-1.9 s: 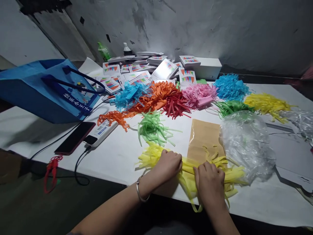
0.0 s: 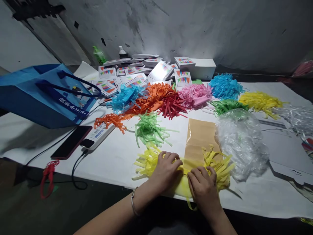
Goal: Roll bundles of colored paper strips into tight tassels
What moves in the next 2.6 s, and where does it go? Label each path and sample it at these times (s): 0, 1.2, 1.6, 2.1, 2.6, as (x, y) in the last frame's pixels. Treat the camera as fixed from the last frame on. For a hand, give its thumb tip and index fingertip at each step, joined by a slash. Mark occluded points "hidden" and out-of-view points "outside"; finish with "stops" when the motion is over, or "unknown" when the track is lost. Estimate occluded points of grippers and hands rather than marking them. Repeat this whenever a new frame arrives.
yellow paper tassel: (185, 172) (188, 176) (187, 174) (222, 169) (260, 229)
left hand: (179, 167)/(180, 167) (180, 173)/(180, 175) (185, 173)/(182, 177) (184, 181)/(184, 176) (213, 205)/(221, 202)
right hand: (189, 175)/(187, 177) (196, 177)/(192, 179) (190, 176)/(187, 177) (254, 176)/(254, 170) outside/(259, 232)

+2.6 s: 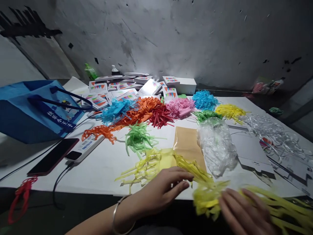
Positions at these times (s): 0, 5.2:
yellow paper tassel: (220, 199) (153, 180)
left hand: (188, 186)/(195, 185) (127, 155)/(131, 159)
right hand: (238, 220)/(221, 202) (167, 184)/(164, 173)

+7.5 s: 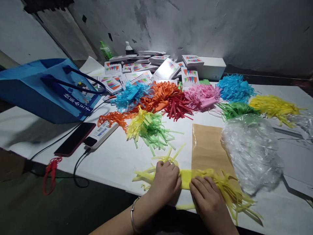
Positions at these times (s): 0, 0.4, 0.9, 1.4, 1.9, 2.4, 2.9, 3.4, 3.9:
yellow paper tassel: (186, 179) (186, 178) (187, 182) (188, 183) (187, 189) (188, 186) (185, 196) (186, 194) (188, 193)
left hand: (175, 174)/(176, 177) (182, 185)/(184, 188) (178, 177)/(176, 183) (181, 181)/(182, 181) (179, 184)/(176, 188) (181, 185)/(181, 188) (182, 196)/(179, 200) (176, 188)/(177, 191) (182, 189)/(180, 194)
right hand: (197, 190)/(189, 184) (191, 191)/(186, 186) (199, 183)/(196, 189) (194, 188)/(190, 187) (200, 193)/(196, 193) (195, 195)/(192, 192) (191, 201)/(187, 201) (196, 192)/(192, 196) (195, 188)/(190, 191)

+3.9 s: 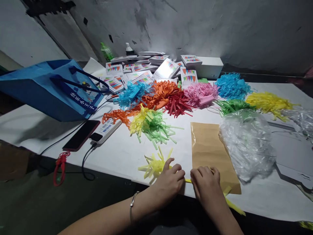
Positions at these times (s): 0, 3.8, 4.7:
yellow paper tassel: (188, 181) (221, 184) (197, 205)
left hand: (183, 178)/(181, 182) (237, 180)/(227, 180) (202, 194)/(205, 195)
right hand: (195, 176)/(191, 179) (230, 185)/(225, 187) unknown

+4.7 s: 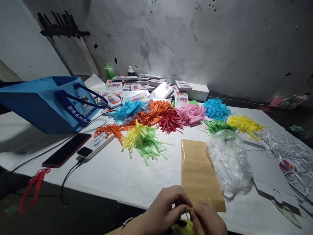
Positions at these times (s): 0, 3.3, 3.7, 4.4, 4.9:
yellow paper tassel: (185, 225) (127, 143) stops
thick stack of pink fringed paper: (191, 115) (174, 135) (139, 209) (151, 189) (148, 188)
left hand: (188, 209)/(192, 210) (164, 103)/(161, 109) (153, 162)/(147, 168) (161, 174)/(163, 162) (157, 173)/(160, 165)

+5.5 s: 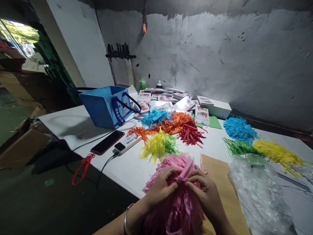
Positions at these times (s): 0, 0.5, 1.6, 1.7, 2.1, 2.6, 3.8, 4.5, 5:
thick stack of pink fringed paper: (176, 195) (176, 195) (176, 194) (175, 193) (177, 193) (178, 196) (181, 195) (194, 141) (223, 127)
left hand: (181, 182)/(183, 175) (181, 181)/(182, 177) (181, 179)/(182, 180) (181, 181)/(182, 181) (174, 180)/(185, 179) (174, 186)/(179, 185) (181, 190)/(183, 195) (194, 112)/(187, 114) (233, 146)/(229, 134)
right hand: (186, 181)/(186, 187) (189, 180)/(183, 173) (192, 179)/(188, 183) (192, 178)/(190, 182) (187, 180)/(185, 184) (189, 177)/(187, 180) (205, 176)/(198, 176) unknown

